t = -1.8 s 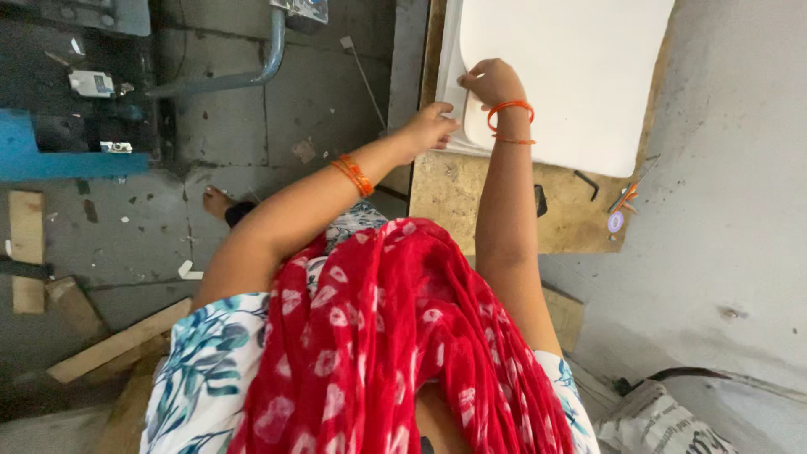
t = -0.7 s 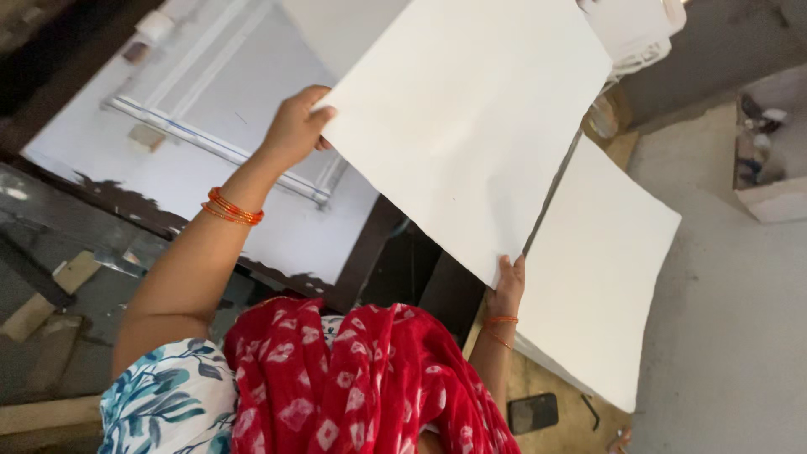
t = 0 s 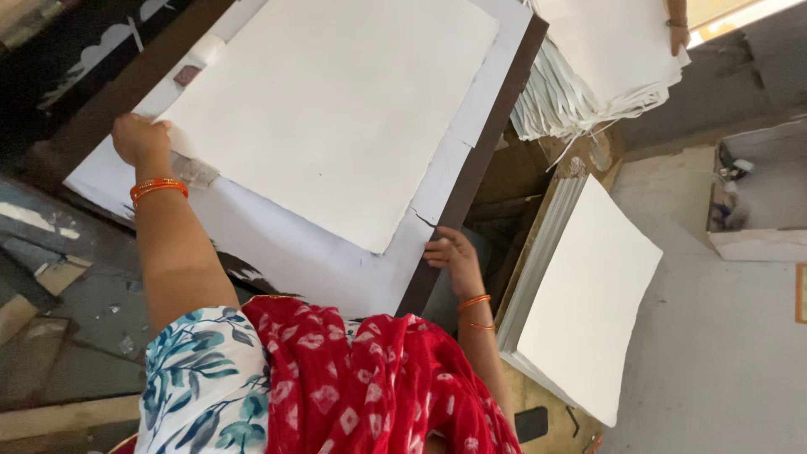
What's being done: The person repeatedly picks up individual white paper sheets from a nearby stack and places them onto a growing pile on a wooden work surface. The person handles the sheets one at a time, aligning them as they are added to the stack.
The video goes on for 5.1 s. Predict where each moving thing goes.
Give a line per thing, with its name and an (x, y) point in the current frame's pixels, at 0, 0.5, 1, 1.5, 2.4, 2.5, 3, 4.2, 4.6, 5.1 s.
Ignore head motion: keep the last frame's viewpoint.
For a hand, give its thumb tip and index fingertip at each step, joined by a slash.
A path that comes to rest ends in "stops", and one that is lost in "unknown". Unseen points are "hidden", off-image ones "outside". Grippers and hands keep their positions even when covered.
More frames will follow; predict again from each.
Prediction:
large white paper sheet: (334, 107) hidden hidden hidden (399, 175) (399, 175) (399, 175) hidden hidden hidden
large white paper sheet: (593, 296) (592, 288) (590, 334) (599, 336) (590, 232) (584, 200) (369, 110) hidden hidden hidden
large white paper sheet: hidden hidden hidden hidden (609, 304) (609, 304) (609, 304) (573, 317) (571, 315) (582, 281)
right hand: (447, 240)/(441, 231) (505, 303)/(523, 312) (521, 327)/(523, 330) (527, 325)/(536, 327) (566, 350)/(573, 336) (567, 327)/(573, 312) (425, 246)/(429, 230) (526, 316)/(529, 323) (520, 315)/(528, 323) (547, 313)/(542, 313)

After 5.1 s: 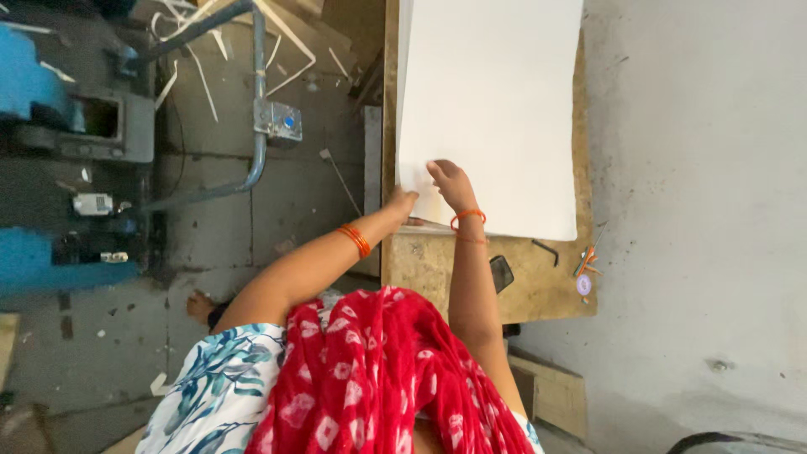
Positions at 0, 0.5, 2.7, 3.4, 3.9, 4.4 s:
large white paper sheet: (492, 101) (436, 132) hidden hidden hidden hidden
large white paper sheet: hidden (555, 113) (494, 144) (490, 143) (494, 142) (480, 123)
left hand: (419, 194)/(422, 188) (332, 218)/(339, 211) outside (407, 208)/(410, 199) (404, 200)/(405, 191) (391, 188)/(396, 176)
right hand: (430, 164)/(434, 166) (491, 253)/(496, 253) (419, 175)/(428, 181) (416, 175)/(424, 182) (416, 176)/(424, 181) (496, 204)/(509, 201)

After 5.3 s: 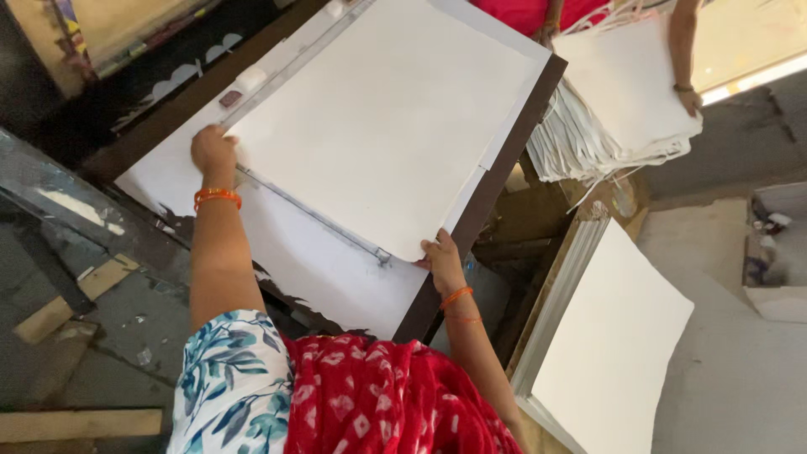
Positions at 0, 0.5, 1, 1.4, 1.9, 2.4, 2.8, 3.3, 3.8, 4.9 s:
large white paper sheet: (385, 126) hidden hidden hidden hidden (623, 79) stops
large white paper sheet: (612, 340) (612, 340) (619, 334) (605, 359) (608, 361) (606, 344) (606, 340) (605, 338) (609, 327) (549, 272)
right hand: (426, 237)/(424, 227) (473, 269)/(463, 249) (527, 337)/(541, 350) (539, 347)/(541, 357) (530, 346)/(535, 358) (530, 340)/(534, 348) (540, 336)/(542, 348) (533, 335)/(541, 346) (539, 363)/(545, 356) (549, 399)/(555, 380)

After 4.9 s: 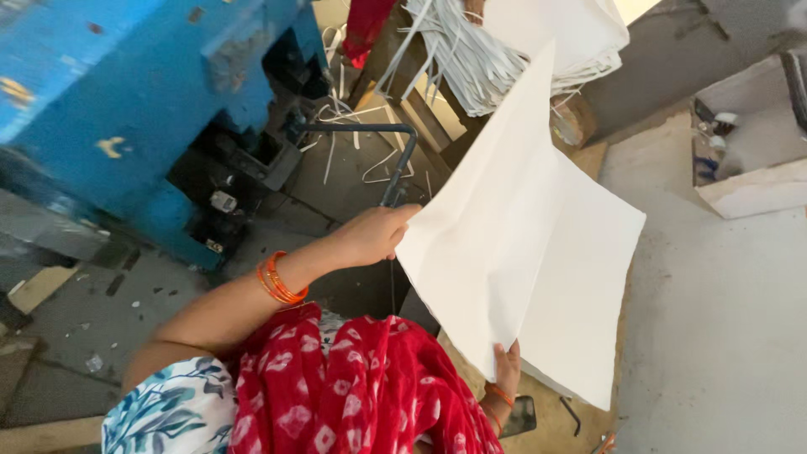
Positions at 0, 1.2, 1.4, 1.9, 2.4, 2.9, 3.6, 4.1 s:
large white paper sheet: (485, 221) (265, 71) (257, 64) (234, 64) stops
large white paper sheet: (586, 277) (586, 277) (586, 277) (586, 277) (556, 239) (533, 302) (533, 300) (506, 226)
left hand: (401, 232)/(417, 210) (154, 122)/(137, 119) (138, 120)/(124, 119) (75, 105)/(26, 83) unknown
right hand: (496, 347)/(503, 327) (361, 200)/(368, 185) (378, 205)/(389, 190) (466, 255)/(475, 255) (464, 267)/(475, 278) (474, 283)/(477, 289) (464, 286)/(471, 297) (516, 338)/(518, 341)

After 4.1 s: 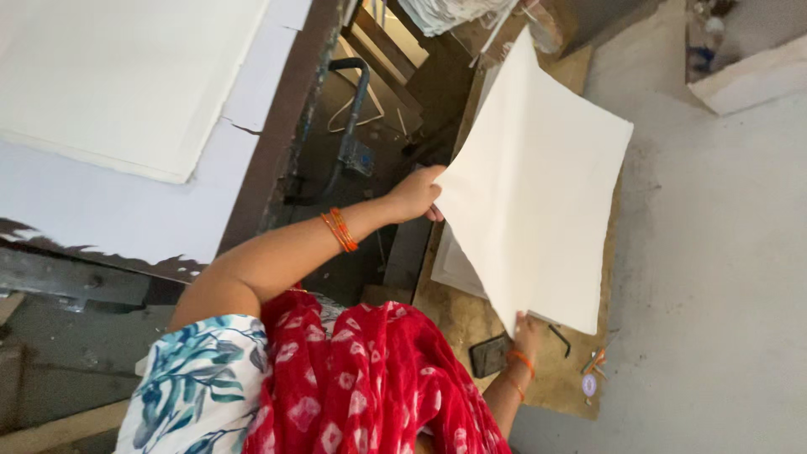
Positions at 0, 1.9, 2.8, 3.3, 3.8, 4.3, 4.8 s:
large white paper sheet: (498, 183) hidden hidden (99, 39) (99, 39) (99, 39) hidden
large white paper sheet: (580, 208) (542, 221) (553, 188) (500, 170) outside (205, 29) outside
large white paper sheet: hidden hidden hidden (571, 184) (571, 184) (571, 184) (552, 174)
left hand: (435, 191)/(450, 180) (237, 155)/(228, 113) (462, 259)/(466, 245) (426, 199)/(436, 191) (98, 3)/(95, 6) (20, 99)/(0, 105) unknown
right hand: (522, 303)/(525, 303) (472, 235)/(479, 242) (528, 251)/(529, 250) (529, 290)/(533, 278) (419, 133)/(421, 118) (350, 147)/(350, 133) (453, 207)/(474, 213)

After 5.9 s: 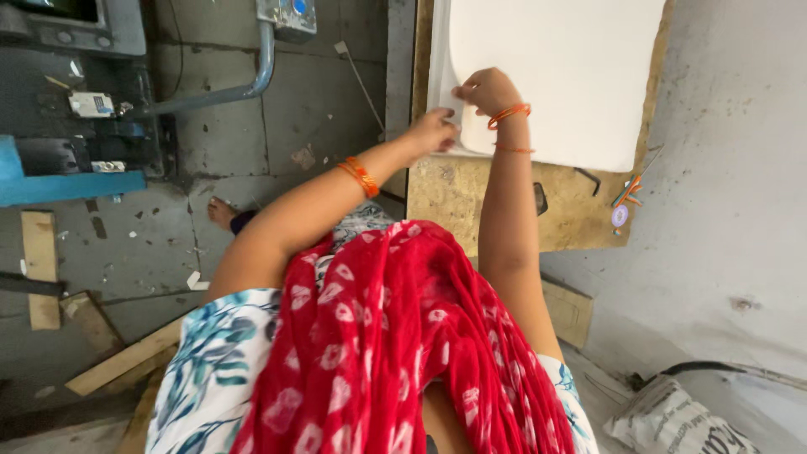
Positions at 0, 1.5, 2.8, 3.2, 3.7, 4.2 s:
large white paper sheet: (555, 53) outside hidden hidden hidden outside
large white paper sheet: hidden outside (538, 17) (546, 36) outside outside
left hand: (457, 125)/(454, 112) outside unknown
right hand: (456, 89)/(467, 90) (144, 19)/outside (449, 77)/(463, 76) (458, 75)/(464, 81) (454, 68)/(472, 60) (576, 137)/(591, 141)

